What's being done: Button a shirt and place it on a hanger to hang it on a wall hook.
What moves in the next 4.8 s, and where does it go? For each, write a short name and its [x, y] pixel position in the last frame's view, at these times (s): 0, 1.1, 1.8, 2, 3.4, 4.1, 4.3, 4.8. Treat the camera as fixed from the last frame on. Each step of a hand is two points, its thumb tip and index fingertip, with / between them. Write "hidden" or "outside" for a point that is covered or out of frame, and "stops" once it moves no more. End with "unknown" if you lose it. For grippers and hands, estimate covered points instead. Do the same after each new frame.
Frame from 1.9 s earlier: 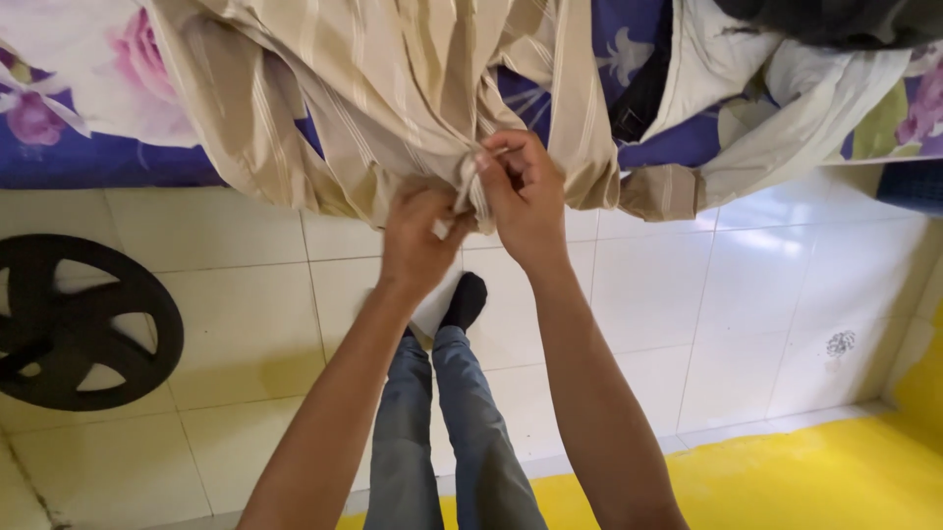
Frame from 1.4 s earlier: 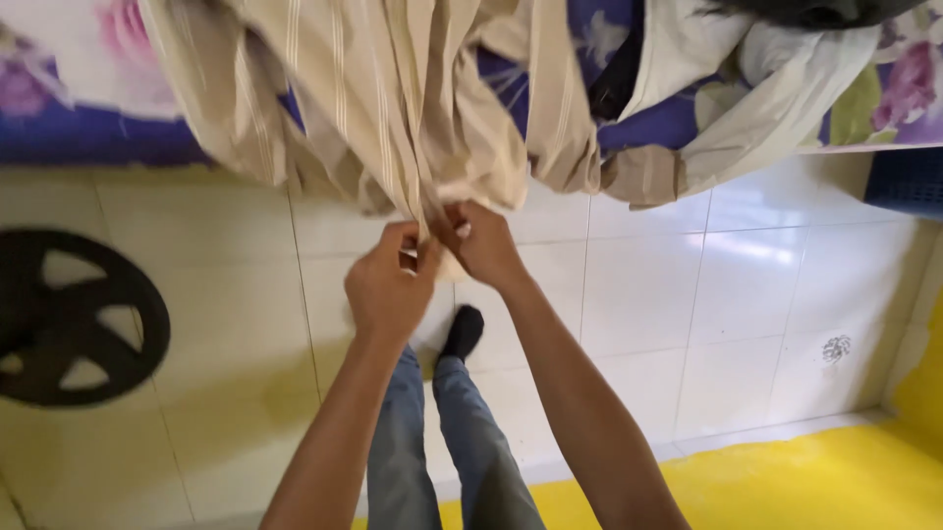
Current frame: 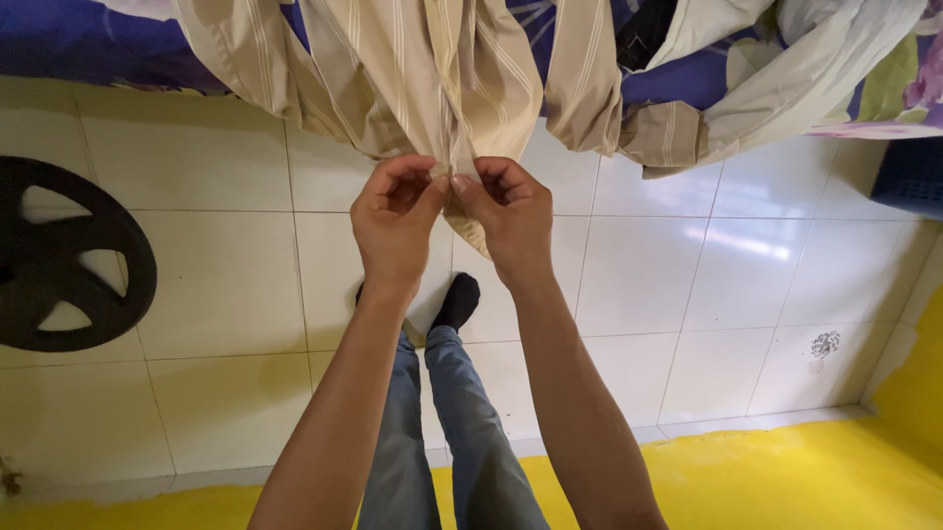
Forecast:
beige striped shirt: [420, 52] [423, 63] [430, 51] [427, 52] [427, 59] [453, 86] [452, 89] [460, 95]
left hand: [444, 184]/[432, 165] [440, 181]/[418, 181] [461, 165]/[472, 133] [469, 165]/[472, 151] [480, 198]/[477, 181] [477, 218]/[477, 215] [472, 215]/[469, 215] [487, 232]/[482, 220]
right hand: [463, 180]/[465, 170] [459, 183]/[457, 168] [481, 178]/[478, 172] [484, 170]/[483, 167] [498, 141]/[500, 136] [502, 219]/[499, 166] [494, 234]/[493, 220] [506, 237]/[502, 217]

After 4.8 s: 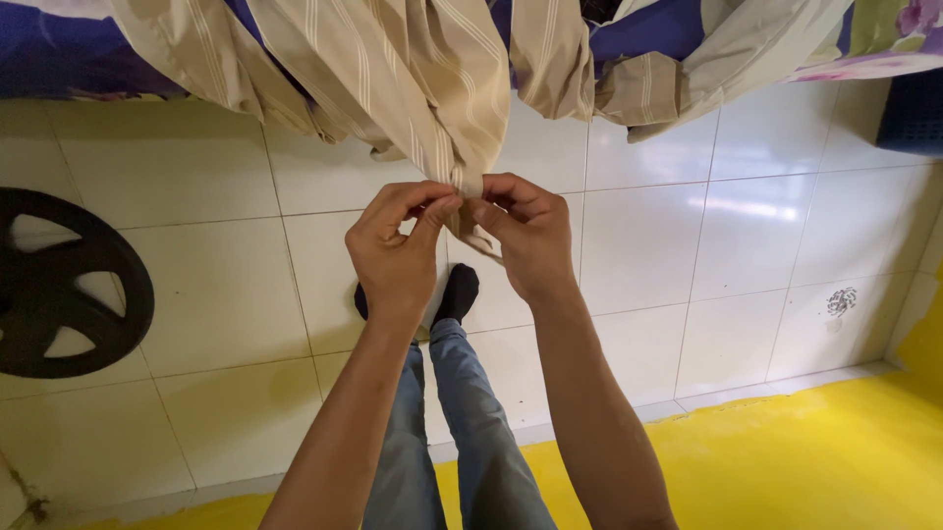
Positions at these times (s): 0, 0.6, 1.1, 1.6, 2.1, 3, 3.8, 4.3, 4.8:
beige striped shirt: [405, 56] [413, 62] [411, 61] [414, 63] [411, 56] [409, 60] [415, 68] outside outside
left hand: [452, 201]/[444, 189] [464, 206]/[454, 189] [462, 205]/[452, 186] [463, 206]/[448, 187] [463, 210]/[494, 161] [462, 166]/[468, 157] [404, 244]/[405, 250] [430, 331]/[428, 316] [309, 45]/[296, 1]
right hand: [476, 205]/[470, 186] [483, 203]/[483, 184] [477, 203]/[478, 187] [473, 205]/[475, 185] [485, 210]/[491, 194] [482, 169]/[496, 167] [510, 211]/[493, 219] [440, 311]/[457, 303] [437, 98]/[434, 72]

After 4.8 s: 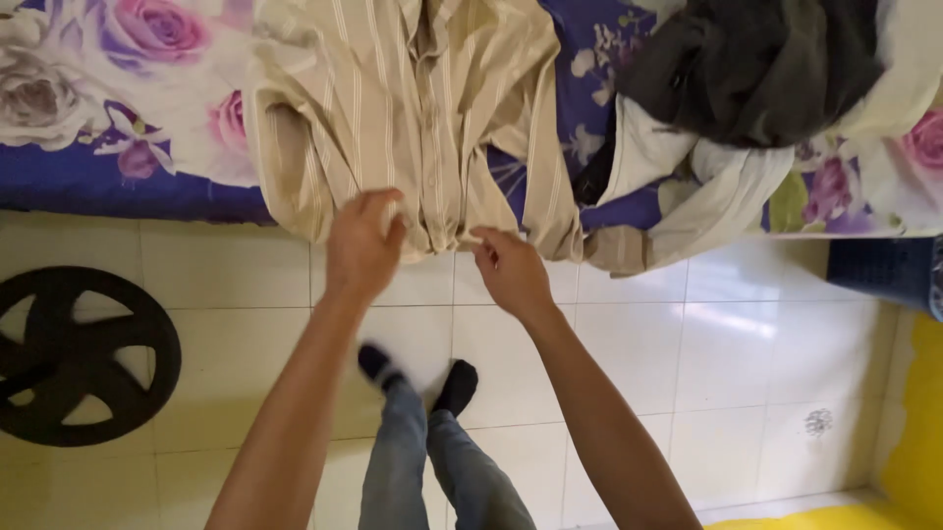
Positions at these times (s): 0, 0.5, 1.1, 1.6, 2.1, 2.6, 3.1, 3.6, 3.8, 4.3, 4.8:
beige striped shirt: [420, 118] [420, 118] [433, 122] [428, 114] [431, 103] [424, 110] [432, 121] [432, 114] [436, 120] [434, 101] [429, 119]
left hand: [401, 220]/[398, 196] outside outside outside outside outside outside outside outside outside outside
right hand: [475, 250]/[474, 231] [440, 2]/outside outside outside outside outside outside outside outside outside outside

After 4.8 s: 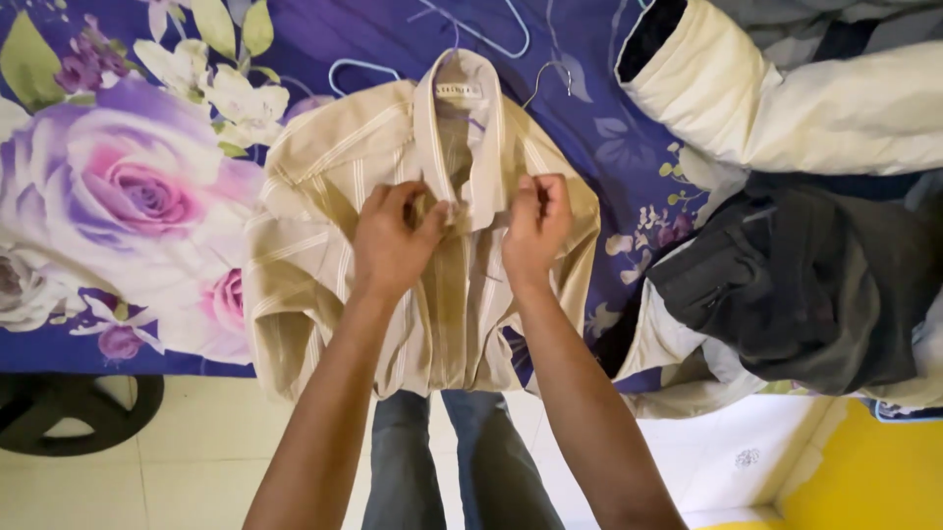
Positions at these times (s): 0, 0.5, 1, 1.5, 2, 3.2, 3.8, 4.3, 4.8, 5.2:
beige striped shirt: [442, 272] [455, 273] [450, 278] [456, 276] [464, 275] [471, 272] [473, 271] [468, 264] [457, 264] [455, 264]
left hand: [442, 209]/[420, 187] [458, 209]/[449, 191] [464, 202]/[452, 187] [454, 188]/[437, 188] [469, 204]/[455, 181] [480, 199]/[449, 185] [485, 190]/[455, 174] [461, 183]/[465, 151] [493, 196]/[507, 175] [485, 183]/[495, 175]
right hand: [526, 181]/[524, 196] [491, 212]/[498, 211] [478, 208]/[486, 207] [464, 218]/[471, 211] [478, 214]/[490, 209] [489, 209]/[492, 200] [494, 210]/[501, 198] [500, 204]/[501, 194] [505, 202]/[508, 191] [496, 203]/[502, 185]

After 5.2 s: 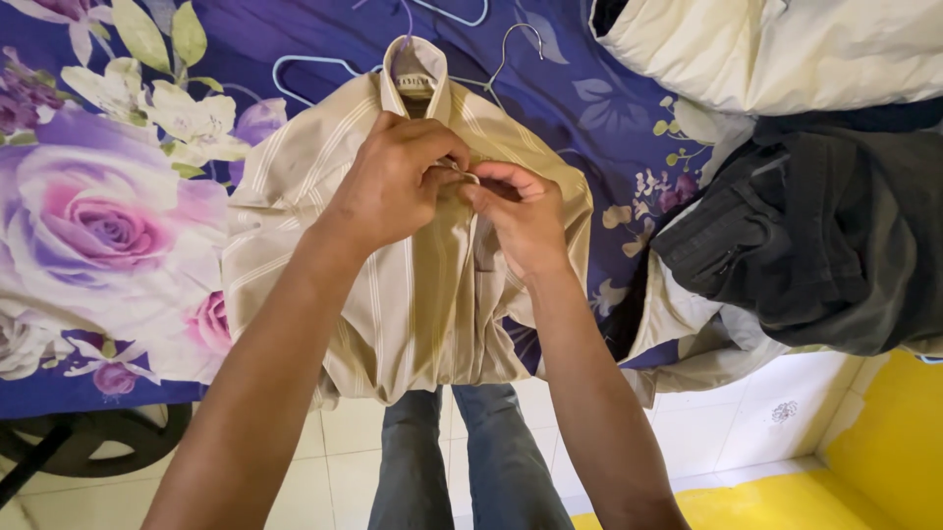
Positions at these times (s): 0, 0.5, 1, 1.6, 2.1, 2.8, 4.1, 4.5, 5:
beige striped shirt: [430, 265] [427, 266] [427, 265] [432, 261] [433, 263] [434, 265] [424, 243] [421, 249] [403, 247]
purple wire hanger: [408, 47] [408, 47] [408, 47] [408, 47] [408, 47] [408, 47] [408, 47] [377, 46] [396, 50]
left hand: [448, 175]/[456, 165] [447, 182]/[459, 163] [449, 177]/[462, 169] [446, 178]/[451, 175] [438, 167]/[455, 157] [460, 169]/[476, 152] [404, 128]/[388, 89] [291, 130]/[267, 122] [247, 142]/[220, 139]
right hand: [470, 193]/[475, 171] [467, 191]/[469, 174] [466, 189]/[467, 185] [468, 186]/[463, 169] [460, 184]/[462, 176] [474, 168]/[477, 170] [444, 122]/[468, 99] [402, 105]/[414, 94] [427, 65]/[436, 65]

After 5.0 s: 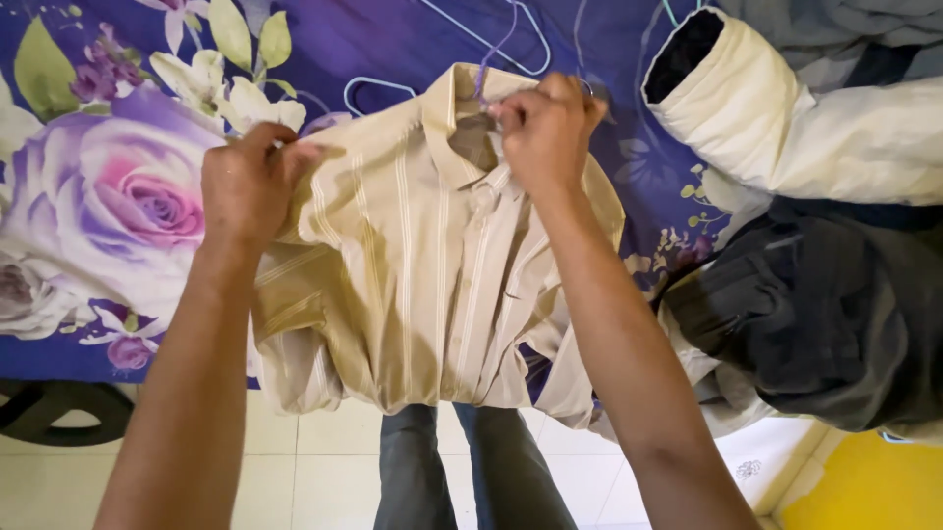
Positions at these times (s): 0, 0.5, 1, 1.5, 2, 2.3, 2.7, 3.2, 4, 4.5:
beige striped shirt: [442, 265] [444, 265] [484, 402] outside hidden hidden hidden hidden hidden outside
purple wire hanger: [480, 91] [455, 89] [498, 207] hidden hidden hidden hidden hidden hidden hidden
left hand: [315, 145]/[290, 138] [339, 137]/[306, 94] [266, 329]/[261, 313] unknown
right hand: [496, 104]/[504, 106] [558, 92]/[571, 101] [668, 308]/[683, 298] outside unknown

